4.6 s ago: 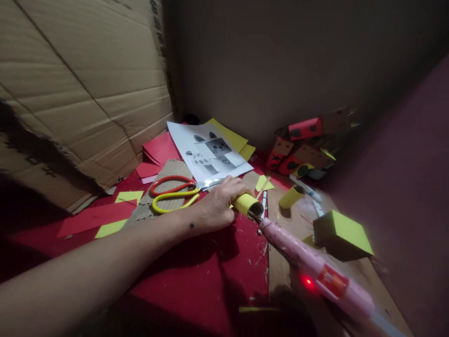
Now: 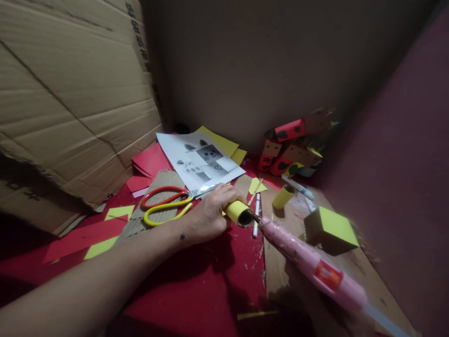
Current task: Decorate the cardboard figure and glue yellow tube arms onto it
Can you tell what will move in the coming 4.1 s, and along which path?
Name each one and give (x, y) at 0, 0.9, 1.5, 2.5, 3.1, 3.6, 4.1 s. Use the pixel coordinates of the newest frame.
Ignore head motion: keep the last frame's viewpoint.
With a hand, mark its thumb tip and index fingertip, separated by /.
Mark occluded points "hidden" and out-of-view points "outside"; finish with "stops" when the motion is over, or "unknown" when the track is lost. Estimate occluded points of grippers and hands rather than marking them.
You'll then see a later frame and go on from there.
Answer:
right hand: (284, 273)/(282, 243) (294, 268)/(282, 240) (289, 264)/(272, 235) (293, 263)/(274, 235) (294, 266)/(277, 233) stops

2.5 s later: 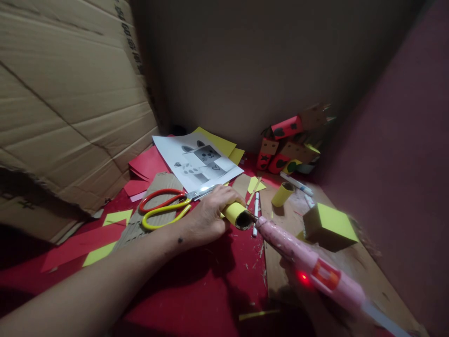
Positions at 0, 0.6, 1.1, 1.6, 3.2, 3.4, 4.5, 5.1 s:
pink hot glue gun: (312, 265) (315, 265) (317, 264) (322, 267) (383, 259) (362, 252) (421, 284) (421, 284)
long yellow tube: (238, 215) (237, 214) (236, 212) (236, 209) (226, 194) (229, 197) (236, 200) (236, 197)
yellow box-headed cardboard figure: (330, 227) (330, 227) (330, 227) (330, 227) (330, 227) (330, 227) (332, 221) (315, 198)
left hand: (233, 218)/(244, 213) (234, 219)/(244, 213) (231, 218)/(243, 211) (233, 214)/(243, 209) (233, 213)/(238, 196) (235, 214)/(238, 198) (244, 220)/(242, 202) (246, 214)/(245, 198)
right hand: (293, 262)/(272, 234) (293, 265)/(275, 232) (294, 264)/(276, 231) (296, 263)/(276, 232) (368, 266)/(374, 239) (362, 259)/(366, 237) (311, 230)/(319, 208) (302, 212)/(303, 189)

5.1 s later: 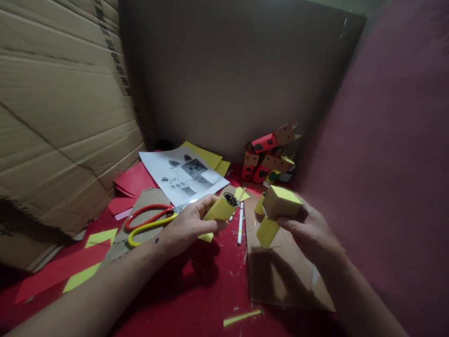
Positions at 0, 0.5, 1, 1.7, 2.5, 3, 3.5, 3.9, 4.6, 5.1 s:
long yellow tube: (220, 210) (219, 210) (222, 205) (225, 214) (242, 204) (245, 213) stops
yellow box-headed cardboard figure: (281, 207) (282, 212) (285, 213) (287, 214) (293, 214) (288, 215) (289, 216) (285, 217) (281, 218) (280, 218)
left hand: (229, 225)/(229, 210) (225, 202)/(227, 207) (221, 204)/(228, 205) (223, 210)/(230, 209) (246, 217)/(245, 194) (246, 218)/(245, 203) (248, 219)/(244, 203) (249, 220)/(244, 204) stops
right hand: (275, 219)/(277, 199) (274, 224)/(276, 208) (275, 225)/(278, 205) (275, 229)/(280, 198) (279, 229)/(285, 192) (277, 231)/(284, 194) (277, 230)/(285, 194) (273, 232)/(284, 195) (269, 233)/(280, 196) (269, 233)/(279, 196)

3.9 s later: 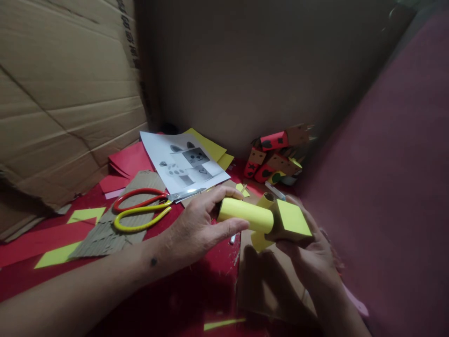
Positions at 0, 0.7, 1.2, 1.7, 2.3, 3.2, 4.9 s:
long yellow tube: (246, 215) (246, 215) (245, 215) (245, 216) (246, 220) (250, 229) (253, 225)
yellow box-headed cardboard figure: (290, 224) (286, 224) (285, 224) (284, 224) (281, 228) (285, 233) (280, 232)
left hand: (248, 221)/(244, 203) (249, 220)/(245, 205) (250, 219)/(245, 206) (250, 220)/(246, 207) (250, 225)/(247, 210) (250, 235)/(250, 217) (243, 236)/(249, 191)
right hand: (272, 238)/(290, 199) (267, 237)/(285, 199) (267, 238)/(283, 199) (266, 238)/(283, 199) (291, 233)/(278, 204) (293, 230)/(279, 213) (289, 220)/(276, 213)

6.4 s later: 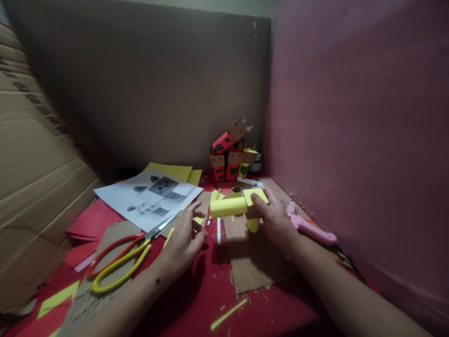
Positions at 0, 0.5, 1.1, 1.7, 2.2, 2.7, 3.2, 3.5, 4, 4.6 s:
long yellow tube: (229, 207) (230, 201) (229, 201) (225, 202) (225, 195) (235, 173) (230, 177) (237, 172) (250, 162) (246, 164)
yellow box-headed cardboard figure: (255, 204) (255, 199) (256, 197) (250, 197) (251, 194) (263, 182) (259, 184) (265, 181) (272, 180) (267, 182)
left hand: (206, 229)/(202, 203) (199, 229)/(200, 205) (211, 235)/(202, 208) (227, 213)/(220, 199) (227, 207)/(216, 187) (224, 218)/(213, 197) (222, 228)/(220, 204) (222, 228)/(222, 204) (223, 230)/(226, 206) (233, 234)/(240, 220)
right hand: (250, 191)/(251, 192) (251, 192)/(255, 189) (250, 198)/(254, 188) (247, 215)/(247, 189) (243, 201)/(240, 197) (250, 207)/(255, 192) (247, 210)/(251, 190) (250, 206)/(255, 191) (260, 203)/(251, 180) (255, 202)/(250, 185)

